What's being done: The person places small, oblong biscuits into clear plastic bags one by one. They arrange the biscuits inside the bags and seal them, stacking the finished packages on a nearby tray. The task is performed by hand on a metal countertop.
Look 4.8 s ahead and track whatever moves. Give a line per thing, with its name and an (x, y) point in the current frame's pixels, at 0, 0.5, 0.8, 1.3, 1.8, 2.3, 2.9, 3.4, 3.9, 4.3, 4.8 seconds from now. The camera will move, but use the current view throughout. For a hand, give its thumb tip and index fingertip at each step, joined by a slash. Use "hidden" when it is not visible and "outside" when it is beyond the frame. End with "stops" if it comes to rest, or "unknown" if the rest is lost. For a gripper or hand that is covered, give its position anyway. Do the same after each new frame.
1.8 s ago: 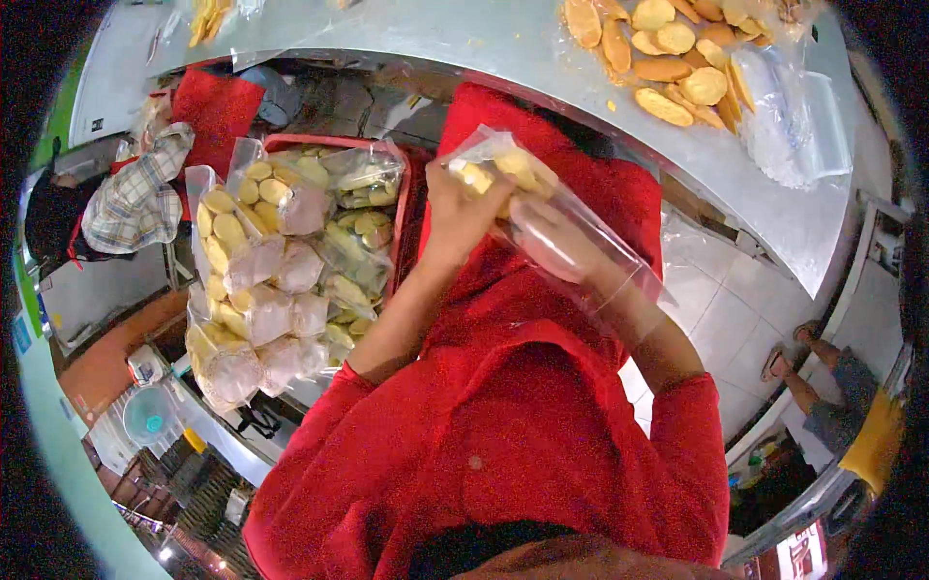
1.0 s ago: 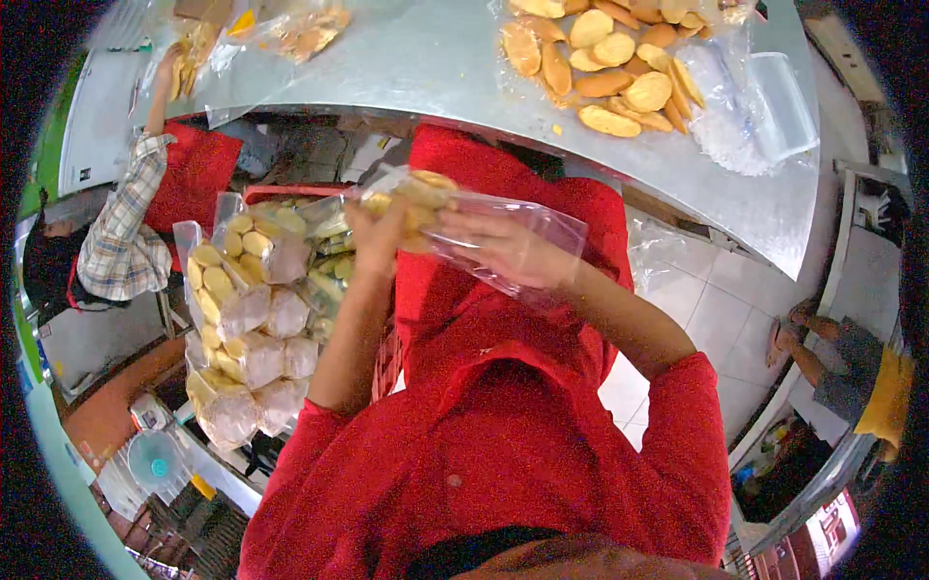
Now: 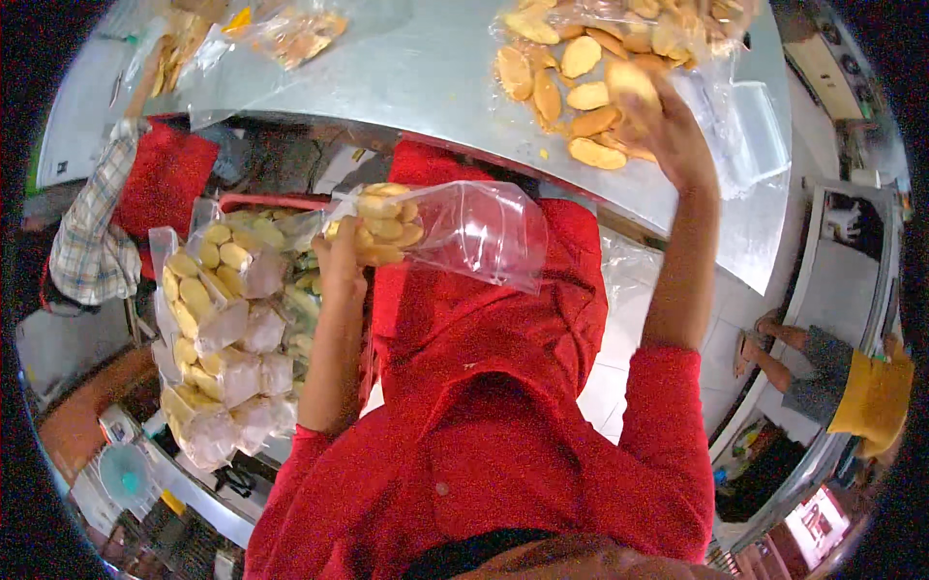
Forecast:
clear plastic bag of biscuits: (436, 232) (480, 255) (489, 265) (494, 275) (497, 281) (497, 282) (495, 285) (496, 284) (495, 285) (494, 289) (489, 298)
pale oblong biscuit: (631, 87) (467, 254) (465, 262) hidden hidden hidden hidden hidden hidden hidden hidden
left hand: (356, 219)/(332, 225) (418, 224)/(382, 206) (439, 241)/(403, 223) (453, 252)/(420, 227) (440, 253)/(418, 238) (441, 256)/(418, 239) (449, 255)/(418, 242) (449, 254)/(419, 241) (447, 255)/(418, 241) (451, 266)/(407, 229) (433, 257)/(414, 239)
right hand: (619, 119)/(619, 95) (473, 271)/(462, 234) (467, 268)/(469, 235) (471, 275)/(453, 246) (499, 238)/(462, 232) (489, 241)/(460, 236) (480, 251)/(455, 242) (483, 243)/(451, 236) (488, 240)/(455, 231) (480, 253)/(450, 241) (460, 262)/(442, 250)

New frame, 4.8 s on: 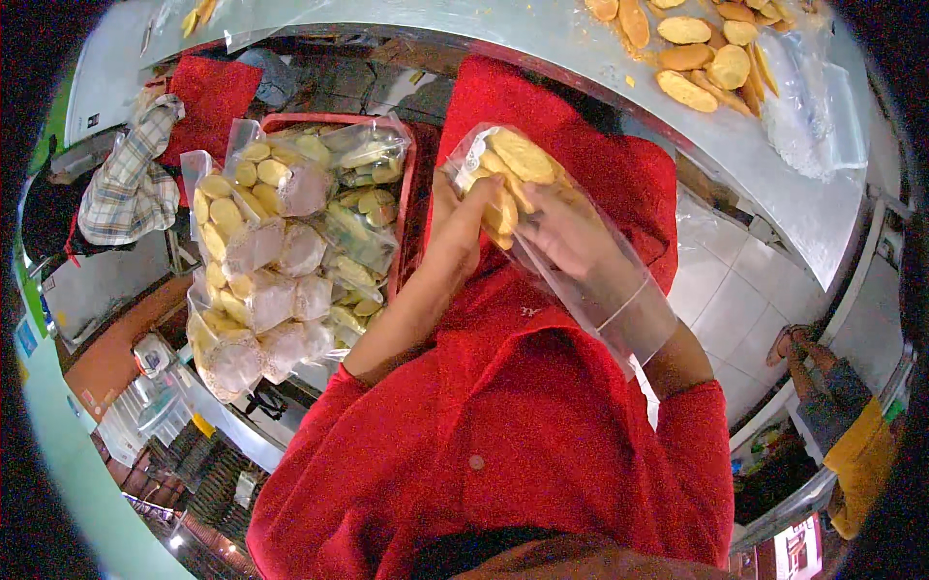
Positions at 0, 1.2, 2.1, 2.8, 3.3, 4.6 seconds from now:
clear plastic bag of biscuits: (556, 232) (577, 251) (578, 257) (583, 264) (581, 243) (596, 263)
left hand: (496, 179)/(474, 159) (531, 229)/(505, 171) (522, 239)/(505, 175) (525, 224)/(516, 166) (518, 228)/(507, 151) (520, 209)/(537, 160)
right hand: (527, 187)/(506, 173) (580, 228)/(558, 224) (574, 252)/(549, 242) (564, 266)/(544, 240) (587, 242)/(563, 230) (574, 268)/(557, 256)

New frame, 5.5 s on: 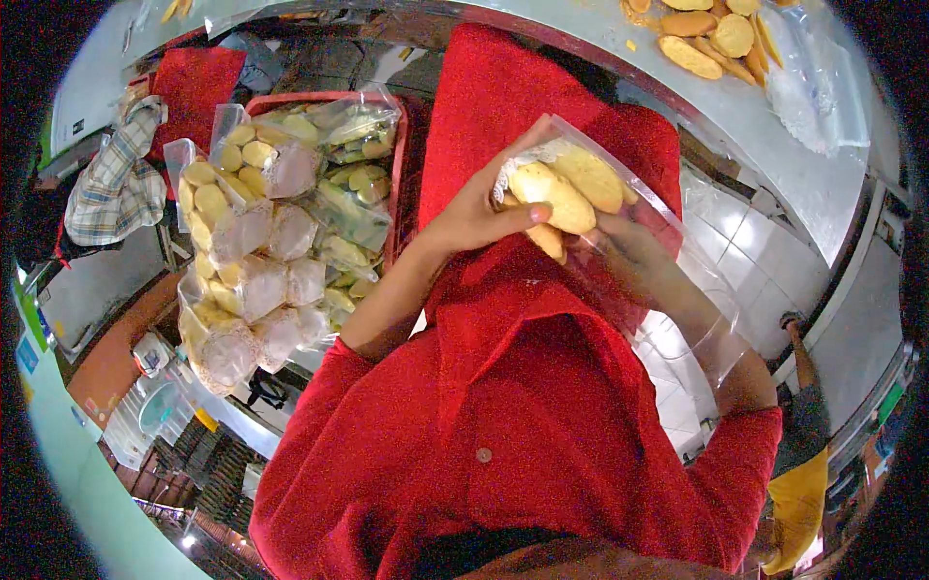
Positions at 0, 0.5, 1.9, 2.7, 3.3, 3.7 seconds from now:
clear plastic bag of biscuits: (610, 232) (612, 226) (612, 234) (637, 237) (626, 192) (808, 227)
left hand: (552, 216)/(542, 124) (534, 202)/(536, 123) (530, 181)/(537, 127) (490, 132)/(569, 141) (540, 139)/(568, 111) (563, 56)/(689, 134)
right hand: (583, 235)/(565, 230) (596, 231)/(588, 192) (594, 209)/(578, 209) (658, 236)/(648, 226) (664, 224)/(642, 219) (879, 204)/(839, 167)

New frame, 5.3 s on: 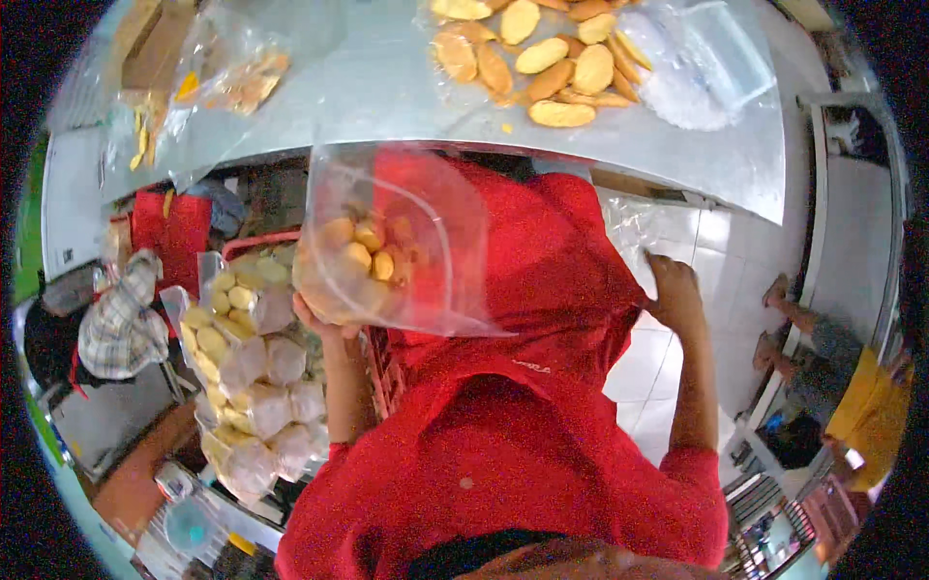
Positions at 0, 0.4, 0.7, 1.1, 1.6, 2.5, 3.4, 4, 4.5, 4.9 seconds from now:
clear plastic bag of biscuits: (392, 246) (391, 253) (406, 254) (417, 252) (413, 249) (417, 210) (477, 270) (400, 225) (402, 224) (394, 224)
golden oblong biscuit: hidden hidden hidden (538, 65) (549, 68) (583, 67) (444, 291) hidden hidden hidden
left hand: (289, 294)/(313, 256) (327, 283)/(335, 258) (313, 303)/(335, 271) (311, 297)/(336, 261) (309, 316)/(330, 275) (313, 291)/(338, 257) (389, 270)/(397, 244) (311, 293)/(330, 265) stops
right hand: (635, 297)/(642, 256) (606, 60)/(629, 43) (613, 83)/(615, 59) (559, 75)/(550, 59) (559, 74)/(554, 44) (592, 78)/(583, 43) (464, 297)/(431, 271) (569, 93)/(554, 70) (487, 72)/(513, 60) (496, 74)/(514, 48)

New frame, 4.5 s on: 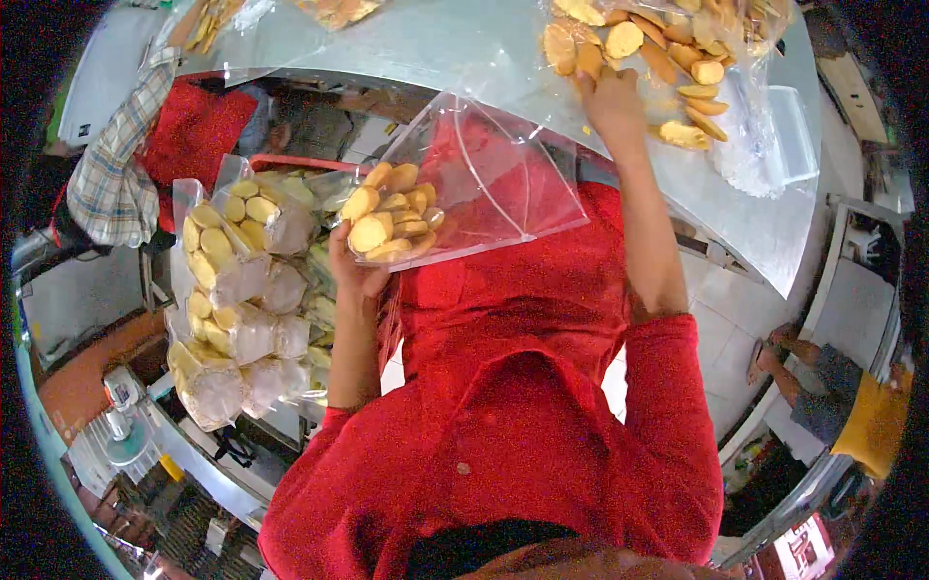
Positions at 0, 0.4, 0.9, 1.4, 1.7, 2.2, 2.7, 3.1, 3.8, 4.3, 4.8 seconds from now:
clear plastic bag of biscuits: (457, 186) (445, 185) (452, 183) (449, 187) (453, 204) (486, 243) (497, 259) (510, 275) (499, 287) (503, 286) (506, 284)
handful of golden oblong biscuits: (589, 61) (591, 64) (595, 70) (615, 55) (560, 214) (488, 238) (489, 248) (483, 267) hidden hidden hidden
left hand: (340, 225)/(369, 202) (333, 227)/(361, 204) (333, 226)/(364, 203) (334, 228)/(363, 204) (336, 241)/(348, 192) (387, 256)/(379, 165) (376, 244)/(414, 185) (427, 260)/(421, 198) (426, 276)/(417, 209) (427, 273)/(420, 210) (422, 263)/(428, 211)
right hand: (579, 75)/(604, 75) (587, 80)/(610, 64) (588, 84)/(604, 53) (606, 76)/(624, 46) (579, 244)/(563, 189) (501, 250)/(491, 216) (509, 248)/(484, 229) (494, 282)/(487, 264) (477, 300)/(471, 276) (484, 311)/(473, 278) (497, 307)/(477, 276)

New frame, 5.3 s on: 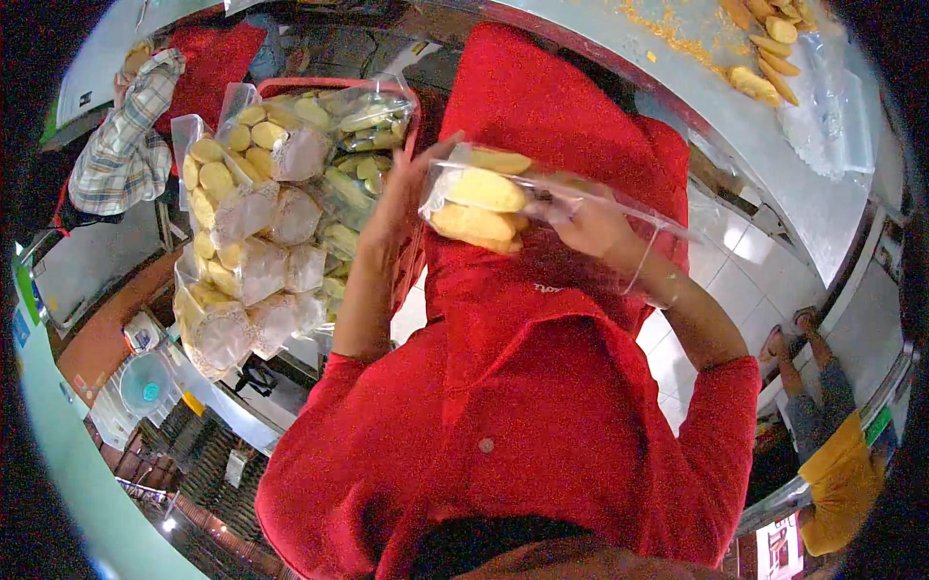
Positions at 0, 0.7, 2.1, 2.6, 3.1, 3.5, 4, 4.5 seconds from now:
clear plastic bag of biscuits: (549, 215) (531, 250) (463, 234) (506, 132) (570, 222) (558, 253) (568, 263) (571, 253)
browned oblong biscuit: hidden hidden outside (762, 13) (569, 203) hidden hidden hidden
left hand: (413, 152)/(458, 135) (441, 129)/(492, 130) (388, 170)/(427, 133) (370, 164)/(394, 125) (436, 174)/(474, 120) (457, 173)/(502, 161) (484, 171)/(527, 154) (484, 169)/(524, 160)
right hand: (532, 210)/(517, 183) (505, 254)/(493, 226) (728, 10)/(744, 8) (774, 51)/(778, 20) (585, 208)/(569, 177) (560, 263)/(561, 233) (550, 271)/(539, 254) (566, 238)/(557, 229)

